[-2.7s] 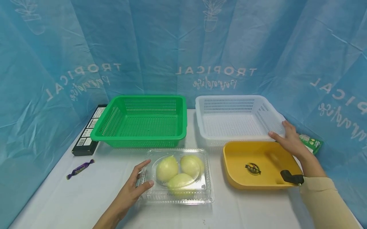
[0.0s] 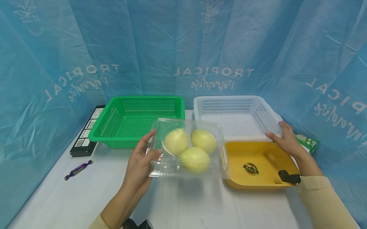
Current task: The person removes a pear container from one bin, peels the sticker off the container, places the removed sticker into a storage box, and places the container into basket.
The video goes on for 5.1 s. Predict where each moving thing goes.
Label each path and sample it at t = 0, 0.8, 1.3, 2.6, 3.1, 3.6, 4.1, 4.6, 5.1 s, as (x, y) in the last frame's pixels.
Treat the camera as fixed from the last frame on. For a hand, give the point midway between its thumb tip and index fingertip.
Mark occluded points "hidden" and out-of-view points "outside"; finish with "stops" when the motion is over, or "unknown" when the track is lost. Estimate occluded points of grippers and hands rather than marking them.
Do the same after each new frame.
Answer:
clear plastic container of pears: (189, 148) (210, 128) (220, 119) (230, 116) (231, 119) (232, 121) (235, 122) (238, 123) (238, 124)
left hand: (155, 140) (177, 118) (189, 110) (210, 105) (212, 109) (213, 110) (213, 115) stops

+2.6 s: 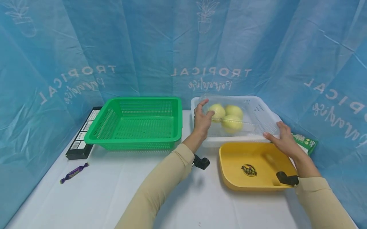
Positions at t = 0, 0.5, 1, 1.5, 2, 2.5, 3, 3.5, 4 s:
clear plastic container of pears: (227, 117) (228, 120) (229, 122) (232, 123) (235, 124) stops
left hand: (207, 106) (210, 109) (211, 111) (211, 116) (212, 118) (211, 117) (209, 117) (211, 129) (203, 139)

